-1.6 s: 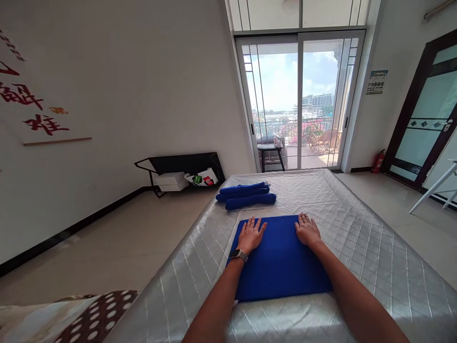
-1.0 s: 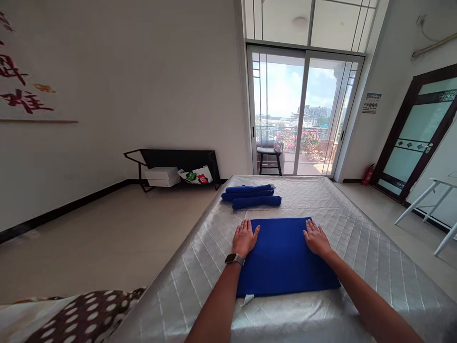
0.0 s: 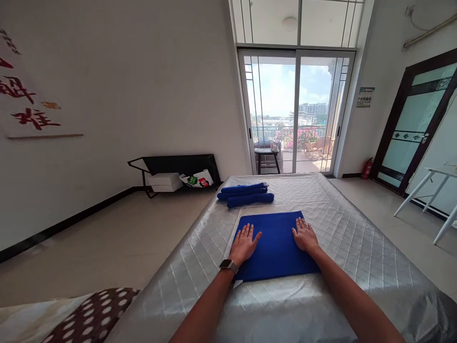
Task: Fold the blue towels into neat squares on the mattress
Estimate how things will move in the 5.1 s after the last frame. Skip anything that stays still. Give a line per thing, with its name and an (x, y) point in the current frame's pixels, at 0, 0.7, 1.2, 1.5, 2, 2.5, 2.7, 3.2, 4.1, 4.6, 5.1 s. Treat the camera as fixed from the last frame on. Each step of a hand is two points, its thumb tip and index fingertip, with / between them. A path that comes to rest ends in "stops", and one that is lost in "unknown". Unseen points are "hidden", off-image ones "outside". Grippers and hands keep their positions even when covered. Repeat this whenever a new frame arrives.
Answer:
left hand: (261, 234)/(254, 226) (254, 239)/(246, 230) (285, 241)/(280, 230) (289, 243)/(283, 232) (250, 255)/(245, 240) (249, 255)/(242, 243) (267, 240)/(259, 231) (279, 231)/(273, 223) (248, 229)/(241, 223) (287, 228)/(285, 220) (264, 222)/(261, 216)
right hand: (292, 228)/(297, 218) (296, 245)/(301, 232) (296, 245)/(300, 232) (297, 245)/(300, 232) (297, 244)/(301, 232) (292, 230)/(296, 220) stops

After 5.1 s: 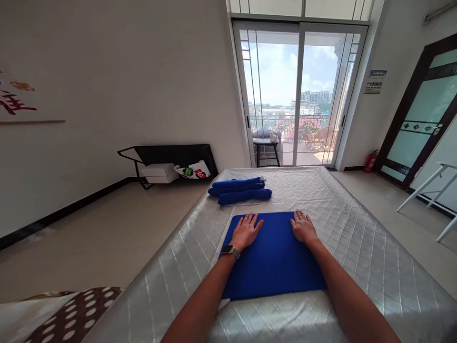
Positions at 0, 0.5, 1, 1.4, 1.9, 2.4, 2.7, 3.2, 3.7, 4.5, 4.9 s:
left hand: (260, 222)/(256, 214) (246, 222)/(240, 215) (249, 222)/(243, 214) (282, 236)/(280, 224) (253, 225)/(246, 216) (248, 227)/(245, 217) (250, 225)/(242, 218) (299, 232)/(299, 219) (250, 228)/(243, 219) (247, 231)/(238, 221) (258, 227)/(248, 219)
right hand: (291, 219)/(294, 210) (291, 219)/(294, 210) (293, 226)/(297, 216) (292, 226)/(297, 216) (292, 225)/(296, 216) (292, 229)/(297, 218) (291, 229)/(296, 218) (294, 233)/(294, 220) (291, 230)/(296, 219) (290, 219)/(294, 210) (289, 218)/(293, 210)

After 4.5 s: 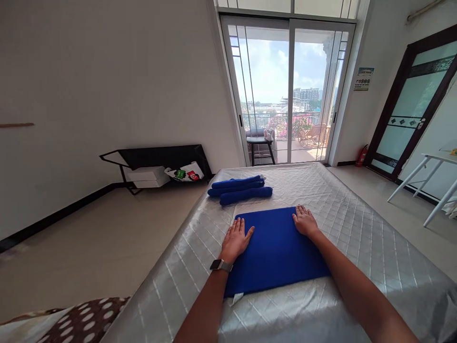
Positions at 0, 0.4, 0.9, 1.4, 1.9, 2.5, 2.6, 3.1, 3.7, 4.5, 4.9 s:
left hand: (252, 228)/(242, 219) (262, 223)/(252, 216) (283, 218)/(276, 211) (254, 221)/(244, 214) (254, 221)/(244, 214) (298, 222)/(294, 214) (297, 223)/(292, 215) (257, 230)/(250, 221) (259, 231)/(253, 220) (270, 245)/(267, 231) (249, 252)/(245, 238)
right hand: (293, 214)/(296, 205) (292, 213)/(295, 205) (292, 214)/(295, 205) (294, 215)/(297, 206) (294, 223)/(299, 212) (297, 225)/(297, 213) (297, 224)/(297, 213) (295, 222)/(298, 212) (296, 235)/(300, 221) stops

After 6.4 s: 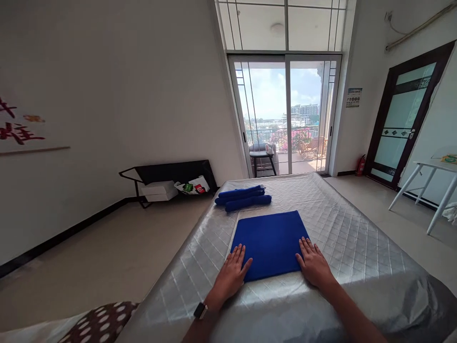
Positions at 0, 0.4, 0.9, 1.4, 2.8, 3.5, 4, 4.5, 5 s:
left hand: (251, 260)/(248, 246) (250, 261)/(245, 248) (249, 263)/(245, 248) (281, 235)/(273, 228) (252, 232)/(243, 226) (280, 226)/(277, 218) (260, 227)/(255, 220) (253, 227)/(245, 222) (253, 227)/(245, 222)
right hand: (296, 253)/(298, 239) (297, 252)/(299, 239) (289, 228)/(292, 219) (289, 228)/(293, 219) (286, 218)/(290, 211) stops

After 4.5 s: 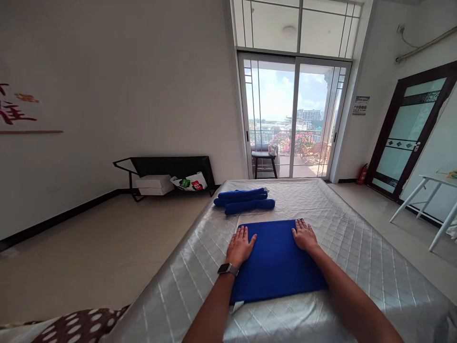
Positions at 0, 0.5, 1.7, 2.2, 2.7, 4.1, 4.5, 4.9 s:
left hand: (254, 235)/(246, 227) (255, 235)/(246, 228) (265, 241)/(260, 231) (253, 246)/(246, 236) (252, 248)/(245, 237) (249, 232)/(243, 225) stops

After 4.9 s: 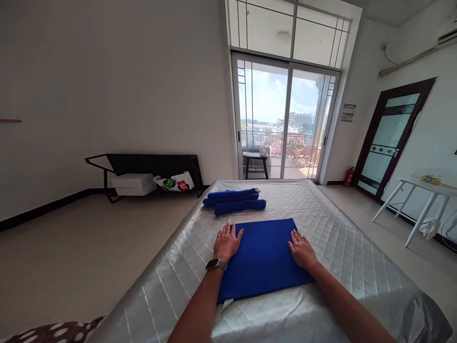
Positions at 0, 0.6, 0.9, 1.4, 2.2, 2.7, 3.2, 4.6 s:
left hand: (242, 230)/(233, 224) (268, 252)/(265, 239) (240, 267)/(238, 251) (241, 268)/(238, 252) (288, 260)/(284, 245) (231, 259)/(225, 248) (231, 263)/(226, 250) (241, 236)/(231, 230)
right hand: (289, 242)/(290, 231) (288, 241)/(290, 231) (288, 241)/(290, 230) (292, 257)/(292, 243) (292, 259)/(291, 244) (293, 258)/(293, 244) (284, 235)/(287, 225) (284, 231)/(288, 223)

